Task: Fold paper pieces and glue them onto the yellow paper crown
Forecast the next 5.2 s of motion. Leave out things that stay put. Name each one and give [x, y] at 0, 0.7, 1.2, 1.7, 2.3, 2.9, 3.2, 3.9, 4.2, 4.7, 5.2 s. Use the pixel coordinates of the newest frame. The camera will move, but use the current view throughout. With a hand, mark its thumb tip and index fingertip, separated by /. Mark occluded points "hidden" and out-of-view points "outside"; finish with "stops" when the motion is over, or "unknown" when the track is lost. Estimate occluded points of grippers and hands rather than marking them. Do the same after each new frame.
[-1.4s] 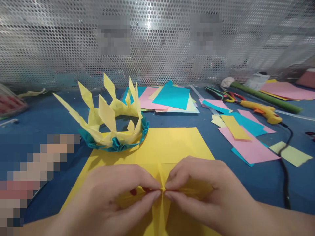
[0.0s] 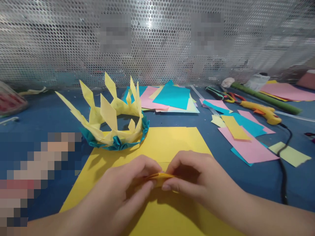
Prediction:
small yellow origami paper: [161, 178] [163, 197] [161, 201] [159, 186] [162, 220] [174, 203] [167, 185] [153, 180] [152, 179] [164, 189] [161, 189]
left hand: [155, 182]/[161, 184] [160, 200]/[157, 225] [159, 209]/[155, 235] [163, 189]/[153, 217] [164, 232]/outside [175, 206]/[155, 228] [168, 188]/[152, 192] [165, 176]/[163, 183] [165, 184]/[160, 194] [159, 185]/[162, 193] [155, 180]/[164, 183]
right hand: [160, 184]/[169, 183] [162, 195]/[163, 200] [160, 206]/[166, 212] [157, 193]/[165, 189] [159, 200]/[171, 215] [168, 171]/[181, 192] [166, 171]/[178, 179] [168, 188]/[158, 170] [167, 188]/[159, 172] [174, 183]/[162, 194] [174, 182]/[157, 190]

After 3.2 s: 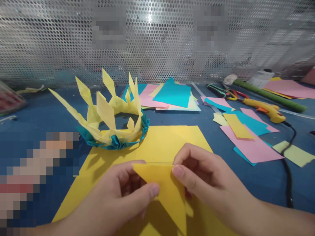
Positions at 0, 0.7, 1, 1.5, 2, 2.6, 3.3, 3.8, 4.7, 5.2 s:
small yellow origami paper: [167, 187] [152, 181] [151, 180] [163, 191] [161, 191] [161, 191] [161, 195] [162, 196] [160, 187] [164, 197]
left hand: [168, 189]/[152, 193] [165, 177]/[163, 184] [165, 185]/[160, 195] [158, 187]/[161, 194] [154, 181]/[164, 183] [165, 185]/[169, 212] [165, 190]/[162, 214] [164, 184]/[154, 213] [164, 178]/[158, 209] [172, 192]/[165, 232]
right hand: [165, 172]/[178, 180] [167, 190]/[158, 171] [167, 189]/[159, 172] [174, 184]/[161, 197] [174, 184]/[157, 192] [179, 190]/[162, 205] [165, 193]/[165, 196] [167, 187]/[164, 190] [162, 195]/[188, 205] [169, 188]/[186, 211]

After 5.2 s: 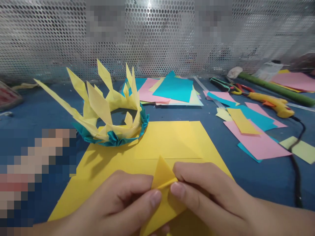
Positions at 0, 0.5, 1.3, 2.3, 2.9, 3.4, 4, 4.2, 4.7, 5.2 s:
small yellow origami paper: [164, 197] [169, 205] [165, 187] [159, 175] [159, 181] [162, 177] [165, 184] [165, 185] [164, 189] [160, 182]
left hand: [172, 192]/[165, 232] [163, 213]/outside [174, 192]/[169, 201] [159, 163]/[149, 155] [162, 162]/[157, 152] [158, 175]/[161, 162] [162, 198]/[160, 196] [166, 201]/[166, 200] [161, 203]/[156, 207] [155, 195]/[152, 201]
right hand: [169, 187]/[188, 212] [170, 192]/[203, 210] [160, 193]/[167, 177] [183, 189]/[162, 184] [165, 222]/[163, 187] [167, 183]/[170, 184] [175, 175]/[181, 185] [174, 177]/[183, 188] [177, 184]/[181, 193] [162, 183]/[181, 195]

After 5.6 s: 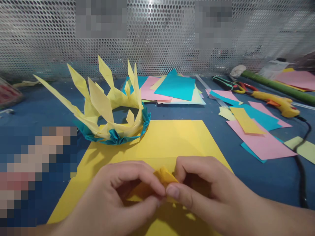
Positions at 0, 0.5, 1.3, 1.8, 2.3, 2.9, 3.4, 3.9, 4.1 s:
small yellow origami paper: [165, 182] [168, 189] [167, 196] [166, 189] [168, 196] [160, 201] [160, 194] [162, 191] [163, 191]
left hand: [162, 191]/[166, 200] [158, 201]/[165, 209] [164, 202]/[155, 162] [165, 182]/[159, 152] [172, 201]/[166, 188] [167, 184]/[147, 198] [174, 197]/[150, 192] [169, 183]/[163, 192] [167, 182]/[163, 188]
right hand: [163, 189]/[187, 198] [161, 182]/[181, 201] [166, 182]/[194, 203] [163, 192]/[202, 205] [157, 204]/[200, 215] [165, 191]/[202, 210] [164, 183]/[196, 206] [161, 177]/[187, 204] [163, 181]/[190, 205]

